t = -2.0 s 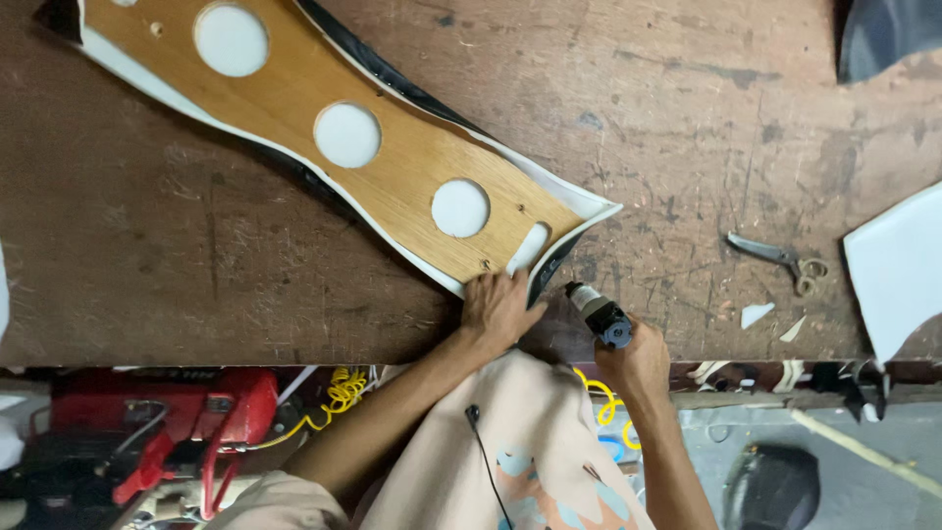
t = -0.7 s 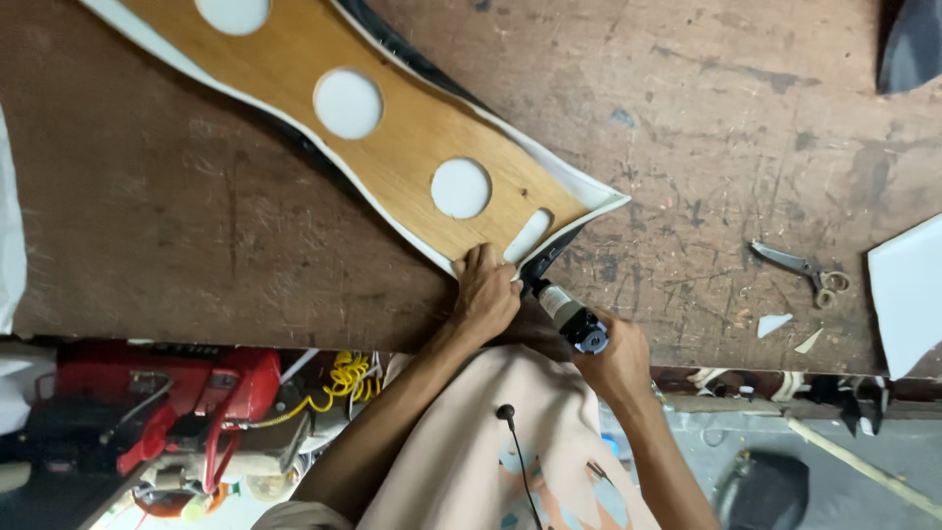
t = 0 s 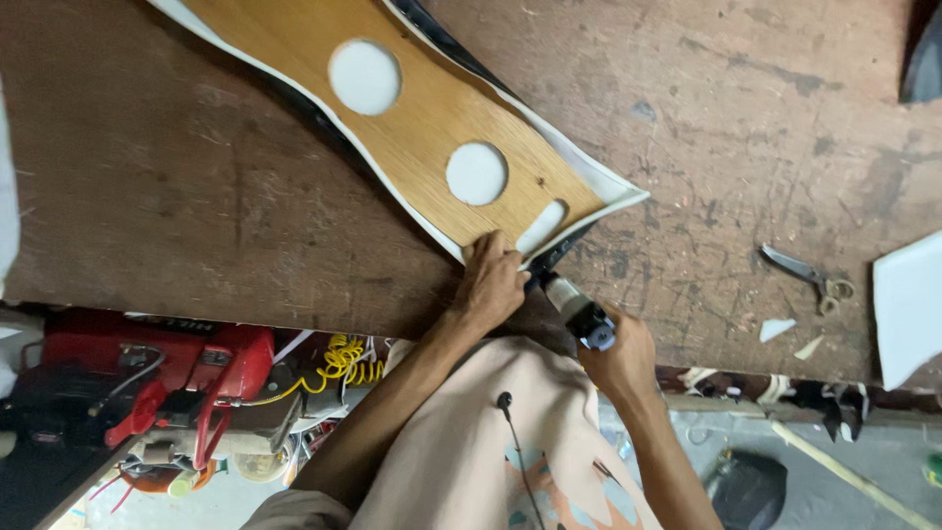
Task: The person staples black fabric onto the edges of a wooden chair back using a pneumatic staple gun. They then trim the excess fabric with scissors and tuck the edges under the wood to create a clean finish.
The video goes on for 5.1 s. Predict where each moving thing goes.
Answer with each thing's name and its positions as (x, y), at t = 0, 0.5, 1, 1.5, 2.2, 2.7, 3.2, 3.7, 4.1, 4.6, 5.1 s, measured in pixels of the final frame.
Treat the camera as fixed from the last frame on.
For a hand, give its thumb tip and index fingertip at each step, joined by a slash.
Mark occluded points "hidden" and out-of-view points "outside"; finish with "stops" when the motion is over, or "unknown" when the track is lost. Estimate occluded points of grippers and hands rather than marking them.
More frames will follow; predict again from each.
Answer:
wooden chair back with foam and black fabric: (365, 78) (370, 74) (363, 81) (367, 81) (357, 105) (305, 101) (301, 98) (305, 92) (300, 97) (303, 89) (286, 74)
pneumatic staple gun: (580, 312) (571, 312) (626, 320) (618, 318) (626, 310) (590, 313) (572, 283) (569, 294) (562, 295) (556, 297) (562, 308)
left hand: (529, 275)/(517, 266) (531, 272)/(521, 265) (585, 243)/(567, 216) (591, 235)/(564, 237) (564, 262)/(554, 257) (533, 243)/(520, 243) (529, 244)/(524, 247) (534, 238)/(526, 242) (537, 241)/(525, 242) (541, 236)/(527, 236) (522, 238)/(501, 217)
right hand: (581, 331)/(583, 306) (575, 339)/(580, 317) (623, 346)/(636, 331) (617, 340)/(622, 325) (614, 341)/(625, 324) (587, 337)/(593, 323) (576, 303)/(582, 294) (570, 318)/(579, 300) (565, 317)/(573, 300) (561, 317)/(566, 303) (563, 330)/(571, 316)

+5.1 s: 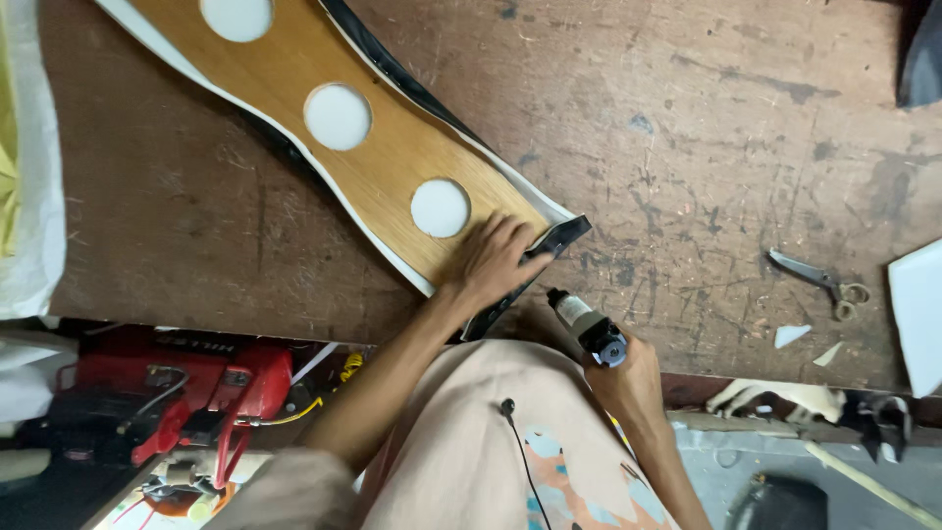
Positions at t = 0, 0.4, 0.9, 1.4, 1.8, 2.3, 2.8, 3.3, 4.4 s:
wooden chair back with foam and black fabric: (337, 116) (355, 99) (315, 72) (322, 119) (335, 90) (339, 84) (326, 77) (327, 84) (327, 75)
pneumatic staple gun: (589, 328) (586, 336) (635, 314) (712, 277) (722, 291) stops
left hand: (548, 260)/(528, 241) (498, 337)/(500, 315) (487, 334)/(465, 329) (491, 279)/(478, 270) (406, 224)/(387, 205) (376, 195)/(331, 169) (368, 196)/(320, 167) (365, 202)/(317, 174) (377, 185)/(311, 174)
right hand: (590, 350)/(598, 337) (588, 355)/(592, 343) (622, 333)/(639, 311) (681, 287)/(725, 265) (618, 303)/(632, 282) (611, 292)/(616, 280) stops

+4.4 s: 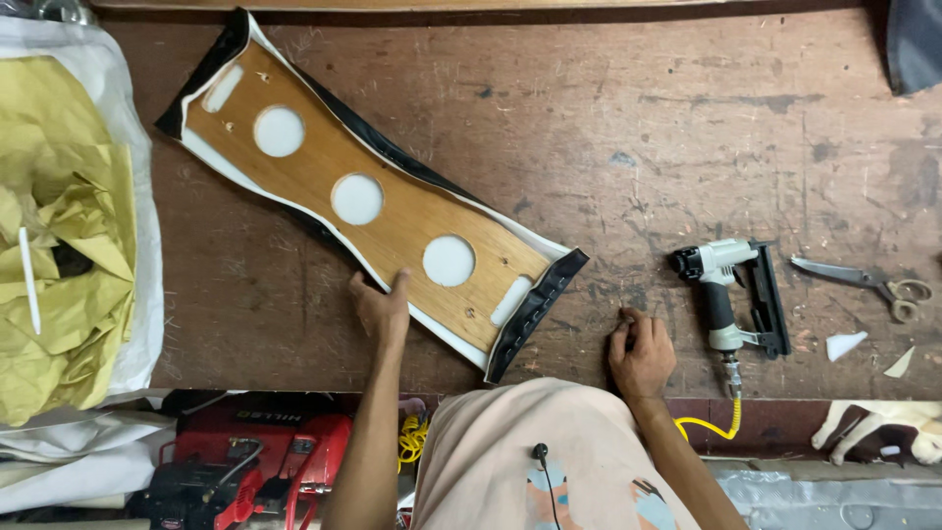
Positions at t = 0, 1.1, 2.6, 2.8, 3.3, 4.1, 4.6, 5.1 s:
wooden chair back with foam and black fabric: (356, 199) (352, 195) (426, 252) (409, 257) (418, 253) (416, 269) stops
pneumatic staple gun: (732, 291) (732, 291) (732, 291) (732, 291) (732, 291) (732, 291) (729, 312) (764, 295)
metal scissors: (871, 281) (871, 281) (871, 281) (871, 281) (871, 281) (843, 304) (870, 341) (870, 341)
left hand: (405, 272)/(356, 275) (422, 275)/(343, 258) (320, 271)/(332, 204) (300, 272)/(330, 212) (499, 280)/(500, 255) (585, 325)/(589, 312) (578, 334)/(584, 316) (580, 335)/(587, 315)
right hand: (623, 323)/(625, 310) (616, 327)/(619, 314) (561, 276)/(561, 272) (536, 288)/(536, 298) (816, 345)/(816, 326) (823, 296)/(836, 281) (672, 331)/(706, 296) (760, 303)/(777, 282)

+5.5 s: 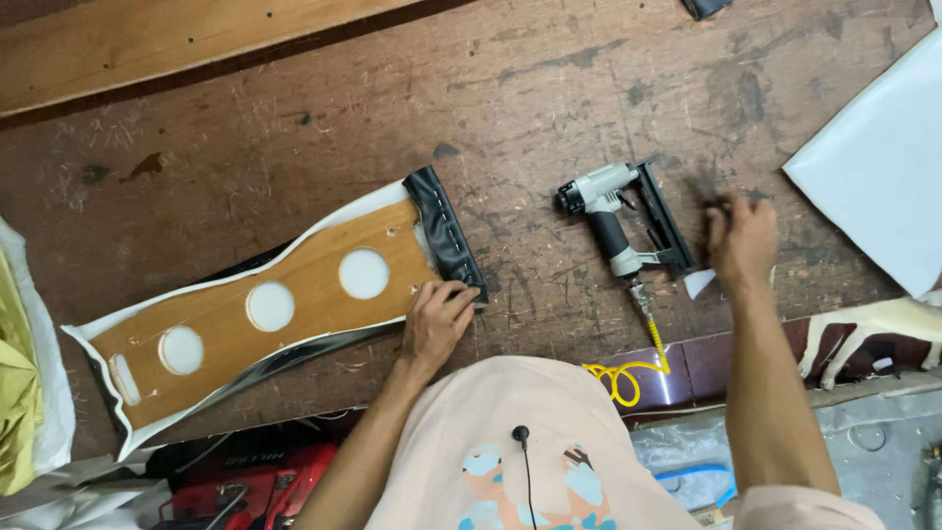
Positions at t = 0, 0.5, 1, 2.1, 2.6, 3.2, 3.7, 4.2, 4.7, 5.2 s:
metal scissors: (730, 228) (576, 329) (525, 358) (504, 362) (507, 366) (511, 361) (515, 362) (526, 358) (554, 313) (560, 292)
left hand: (472, 310)/(475, 293) (471, 312)/(475, 298) (468, 312)/(474, 296) (471, 309)/(474, 300) (468, 310)/(472, 300) (470, 310)/(474, 301) (472, 310)/(477, 302) (474, 302)/(476, 291) (471, 317)/(477, 304) (475, 327)/(481, 311)
right hand: (717, 212)/(726, 202) (553, 317)/(551, 311) (496, 336)/(513, 337) (482, 316)/(498, 328) (484, 316)/(502, 328) (490, 314)/(504, 328) (494, 315)/(507, 327) (494, 314)/(511, 322) (494, 307)/(514, 303) (509, 306)/(517, 298)

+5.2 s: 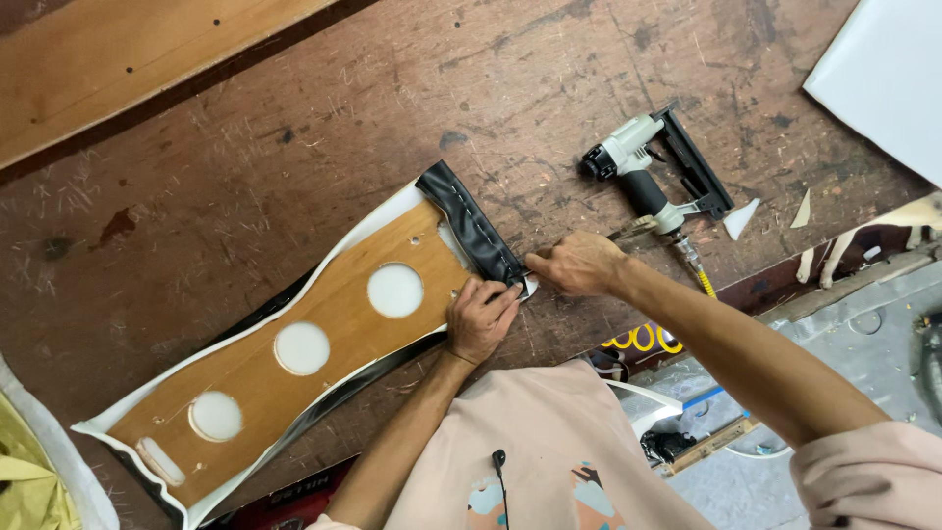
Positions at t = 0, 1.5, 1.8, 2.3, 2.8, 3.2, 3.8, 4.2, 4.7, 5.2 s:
metal scissors: (595, 249) (579, 262) (577, 264) (616, 254) (619, 255) (613, 268) (603, 262) (604, 258) (608, 257) (579, 286)
square white foam scrap: hidden hidden (528, 296) (533, 302) (538, 309) stops
left hand: (516, 302)/(520, 285) (517, 298)/(520, 284) (523, 303)/(526, 288) (581, 332)/(588, 319) (527, 337)/(529, 318) (460, 225)/(453, 221) (445, 172)/(432, 157) (481, 212)/(466, 184) (513, 292)/(516, 270) (500, 265)/(472, 244)
right hand: (541, 271)/(547, 262) (535, 284)/(529, 272) (529, 286)/(517, 273) (593, 240)/(592, 217) (587, 237)/(592, 212) (579, 246)/(580, 230) (580, 233)/(580, 234) (580, 233)/(580, 235) (583, 231)/(583, 233) (552, 268)/(555, 260)

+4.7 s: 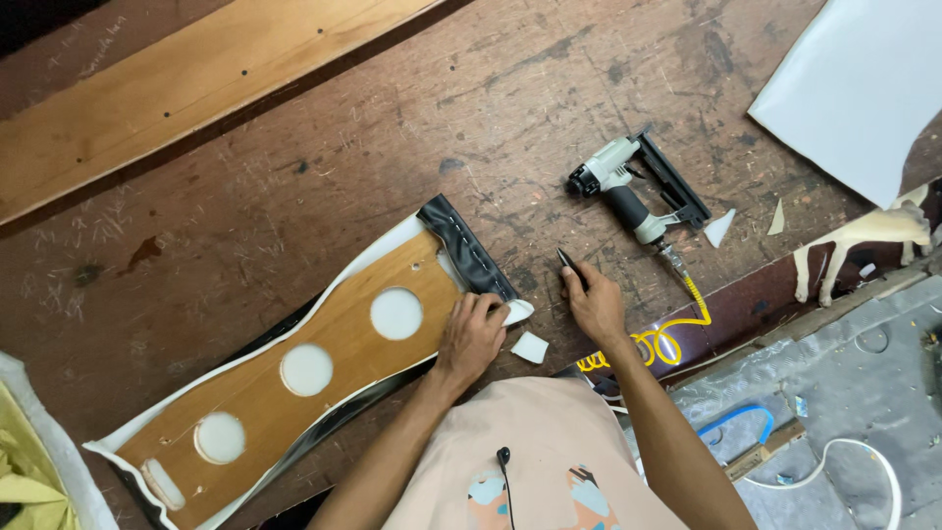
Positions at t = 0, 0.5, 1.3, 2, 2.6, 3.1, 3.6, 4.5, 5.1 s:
wooden chair back with foam and black fabric: (306, 370) (304, 371) (296, 389) (171, 348) (341, 143) (375, 166) (345, 192) (345, 192) (344, 201)
metal scissors: (592, 293) (566, 322) (540, 287) (569, 311) (610, 334) (570, 336) (486, 360) (476, 371) (478, 365)
left hand: (504, 330)/(506, 308) (490, 304)/(464, 286) (329, 346)/(289, 316) (242, 323)/(269, 282) (413, 197)/(416, 180) (435, 202)/(451, 192) (378, 408)/(373, 410) (417, 395)/(411, 391) (422, 364)/(414, 355)
right hand: (566, 270)/(567, 272) (539, 305)/(543, 298) (503, 287)/(516, 278) (525, 323)/(527, 309) (568, 328)/(577, 325) (538, 325)/(542, 333) (448, 374)/(464, 376) (438, 379)/(460, 383) (448, 376)/(465, 369)

